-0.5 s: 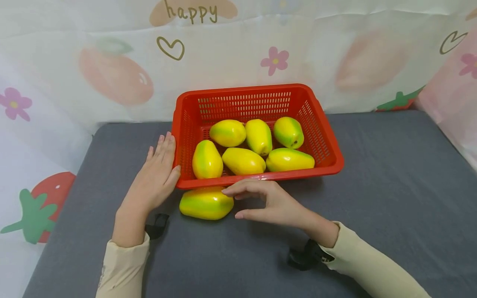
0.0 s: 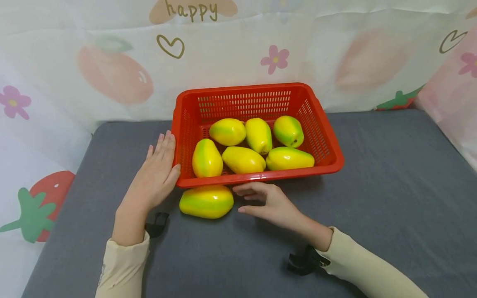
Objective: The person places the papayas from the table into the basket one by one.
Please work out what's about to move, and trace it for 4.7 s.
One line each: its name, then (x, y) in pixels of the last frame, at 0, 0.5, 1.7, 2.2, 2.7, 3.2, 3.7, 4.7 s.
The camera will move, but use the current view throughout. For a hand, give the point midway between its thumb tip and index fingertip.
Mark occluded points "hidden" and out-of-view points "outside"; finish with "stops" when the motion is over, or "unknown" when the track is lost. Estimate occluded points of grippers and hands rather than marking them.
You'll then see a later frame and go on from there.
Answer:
yellow-green papaya: (206, 202) (206, 202) (204, 209) (206, 215) (209, 222) (231, 183) (253, 150) hidden
right hand: (233, 197) (229, 194) (213, 201) (212, 207) (217, 212) (241, 181) (260, 149) unknown

